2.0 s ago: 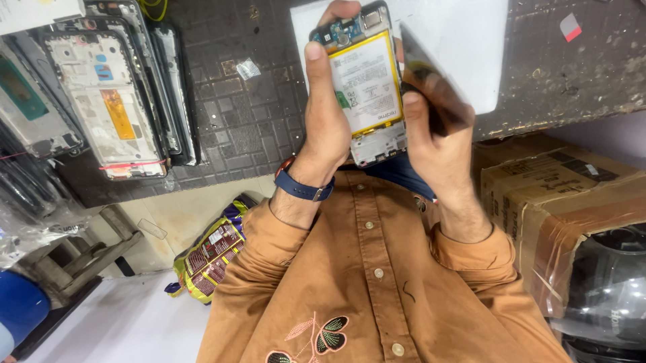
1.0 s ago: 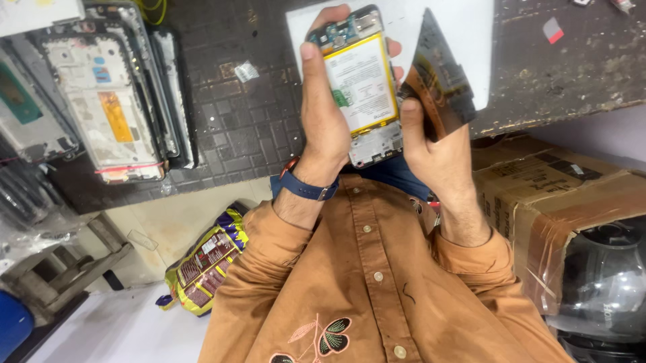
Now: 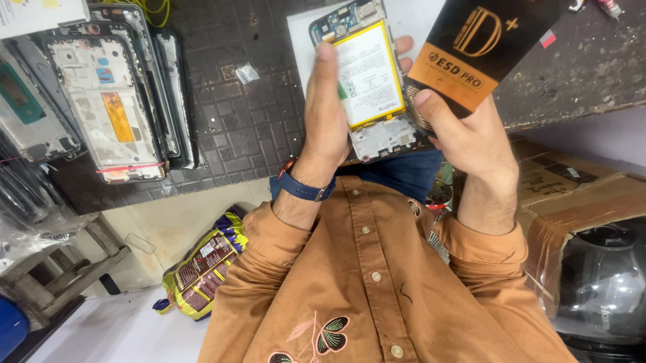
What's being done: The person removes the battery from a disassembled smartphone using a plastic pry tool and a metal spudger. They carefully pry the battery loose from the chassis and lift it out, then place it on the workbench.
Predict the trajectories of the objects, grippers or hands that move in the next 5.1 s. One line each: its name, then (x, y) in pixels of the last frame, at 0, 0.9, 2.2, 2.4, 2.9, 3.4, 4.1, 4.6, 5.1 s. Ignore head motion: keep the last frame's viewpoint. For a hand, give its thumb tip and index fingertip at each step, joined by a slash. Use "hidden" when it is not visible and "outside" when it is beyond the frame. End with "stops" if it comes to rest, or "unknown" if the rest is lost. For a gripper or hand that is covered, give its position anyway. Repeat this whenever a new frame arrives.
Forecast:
opened smartphone with yellow-edged battery: (366, 78) (369, 52) (363, 78) (364, 81) (367, 80) (370, 78) (366, 80) (366, 82) (375, 89)
black and orange plastic pry card: (474, 45) (483, 33) (474, 77) (459, 88) (453, 89) (480, 74) (464, 53) (454, 74) (447, 82)
left hand: (323, 52)/(375, 26) (384, 103)/(377, 57) (321, 47)/(384, 47) (322, 51)/(384, 51) (329, 56)/(374, 49) (333, 55)/(370, 43) (330, 42)/(389, 43) (333, 44)/(376, 35) (348, 57)/(357, 29)
right hand: (416, 85)/(408, 64) (426, 62)/(411, 45) (406, 97)/(399, 78) (403, 92)/(396, 79) (406, 88)/(402, 60) (411, 83)/(406, 59) (409, 79)/(400, 66) (409, 88)/(402, 70) (412, 73)/(406, 49)

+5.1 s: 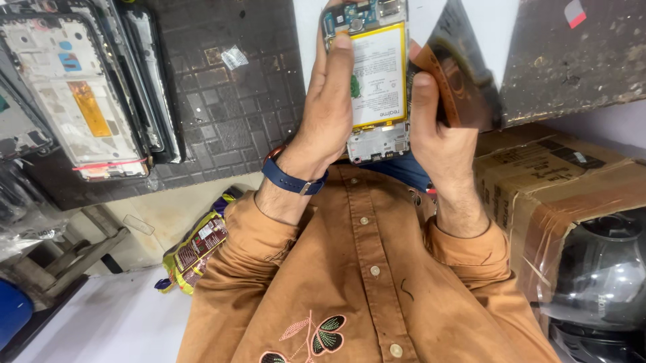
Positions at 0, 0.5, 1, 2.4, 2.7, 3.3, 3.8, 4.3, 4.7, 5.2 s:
opened smartphone with yellow-edged battery: (373, 78) (369, 82) (359, 77) (364, 69) (368, 73) (362, 88) (379, 68) (366, 59) (366, 93) (368, 94)
black and orange plastic pry card: (456, 73) (456, 74) (453, 73) (457, 22) (482, 41) (466, 39) (328, 75) (322, 94) (512, 47) (512, 46)
left hand: (343, 41)/(353, 7) (330, 42)/(367, 23) (319, 41)/(349, 3) (329, 38)/(336, 4) (330, 31)/(356, 4) (357, 52)/(362, 33) (345, 70)/(360, 51) (380, 79)/(367, 42) (399, 84)/(373, 47) (399, 82)/(379, 48)
right hand: (416, 62)/(410, 33) (405, 85)/(405, 57) (404, 81)/(394, 52) (402, 62)/(404, 38) (406, 73)/(412, 35) (401, 113)/(405, 77) (373, 151)/(400, 108) (394, 170)/(398, 109) (417, 106)/(422, 92) (418, 100)/(426, 86)

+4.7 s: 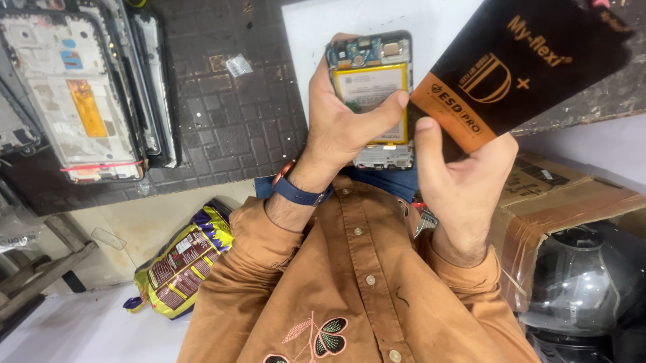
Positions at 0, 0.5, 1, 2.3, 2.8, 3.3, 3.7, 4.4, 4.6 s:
opened smartphone with yellow-edged battery: (373, 103) (374, 104) (381, 100) (379, 100) (382, 105) (385, 103) (381, 101) (404, 84) (394, 84)
black and orange plastic pry card: (510, 69) (508, 68) (507, 62) (502, 69) (467, 111) (408, 140) (496, 89) (531, 111) (504, 107)
left hand: (404, 96)/(383, 61) (404, 94)/(387, 62) (410, 91)/(382, 52) (398, 78)/(377, 37) (394, 70)/(383, 53) (406, 80)/(391, 55) (394, 81)/(369, 26) (408, 141)/(366, 29) (409, 140)/(374, 35)
right hand: (423, 117)/(428, 104) (423, 111)/(430, 99) (426, 100)/(436, 93) (418, 109)/(431, 94) (418, 116)/(418, 99) (416, 115)/(421, 133) (428, 106)/(418, 103) (428, 127)/(434, 108) (418, 127)/(426, 107)

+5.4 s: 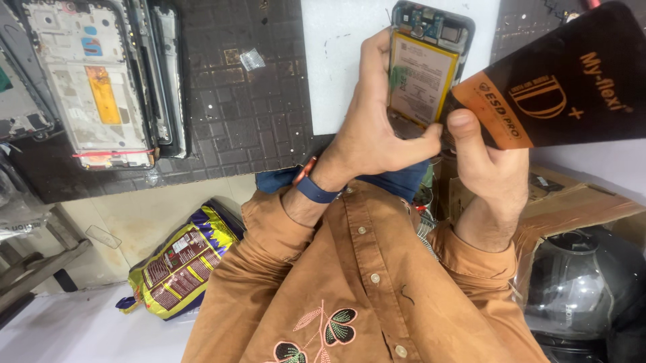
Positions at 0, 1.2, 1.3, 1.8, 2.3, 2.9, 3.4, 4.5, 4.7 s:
opened smartphone with yellow-edged battery: (422, 79) (390, 86) (386, 86) (385, 84) (392, 87) (388, 87) (388, 83) (385, 84) (381, 82)
black and orange plastic pry card: (550, 93) (462, 85) (460, 93) (508, 61) (465, 91) (471, 70) (486, 87) (513, 75) (501, 85)
left hand: (434, 128)/(401, 36) (343, 16)/(387, 29) (339, 19)/(384, 21) (335, 17)/(379, 21) (352, 19)/(390, 30) (350, 20)/(393, 16) (347, 12)/(389, 28) (329, 17)/(375, 12) (321, 17)/(368, 11)
right hand: (457, 111)/(459, 92) (420, 95)/(419, 82) (418, 98)/(419, 81) (428, 102)/(421, 80) (435, 98)/(427, 91) (433, 93)/(424, 78) (426, 97)/(424, 82) (434, 106)/(419, 78) (432, 107)/(418, 83)

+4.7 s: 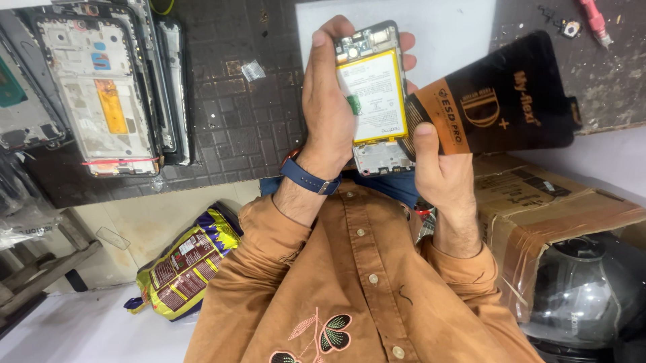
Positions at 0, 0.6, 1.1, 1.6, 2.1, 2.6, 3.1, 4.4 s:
opened smartphone with yellow-edged battery: (374, 98) (384, 84) (406, 69) (399, 71) (397, 82) (415, 67) (415, 68) (407, 75)
black and orange plastic pry card: (492, 103) (528, 58) (549, 54) (540, 88) (494, 178) (537, 173) (542, 135) (522, 132)
left hand: (316, 37)/(361, 31) (374, 71)/(355, 26) (419, 119)/(363, 21) (415, 120)/(357, 23) (433, 137)/(353, 29) (422, 140)/(385, 19) (421, 132)/(403, 10) (423, 139)/(404, 33)
right hand: (424, 122)/(411, 98) (453, 104)/(440, 78) (472, 93)/(461, 75) (453, 110)/(446, 90) (434, 131)/(441, 133) (424, 139)/(434, 126) (434, 139)/(446, 101) (433, 140)/(432, 113)

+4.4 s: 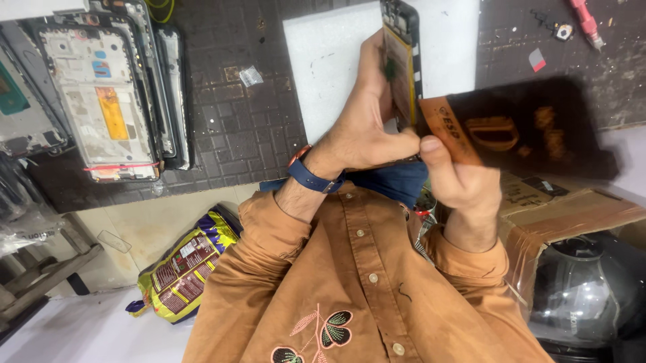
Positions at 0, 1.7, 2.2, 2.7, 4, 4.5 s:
opened smartphone with yellow-edged battery: (402, 75) (391, 67) (393, 65) (397, 58) (393, 67) (388, 71)
black and orange plastic pry card: (515, 129) hidden hidden outside stops
metal spudger: hidden hidden hidden (585, 150) (523, 130) (476, 151)
left hand: (419, 138)/(398, 33) (403, 112)/(393, 24) (410, 114)/(389, 22) (429, 99)/(382, 25) (411, 73)/(411, 32) (338, 64)/(413, 44)
right hand: (428, 138)/(427, 112) outside outside (573, 130)/(571, 79) (488, 110)/(506, 113) (447, 112)/(467, 118)

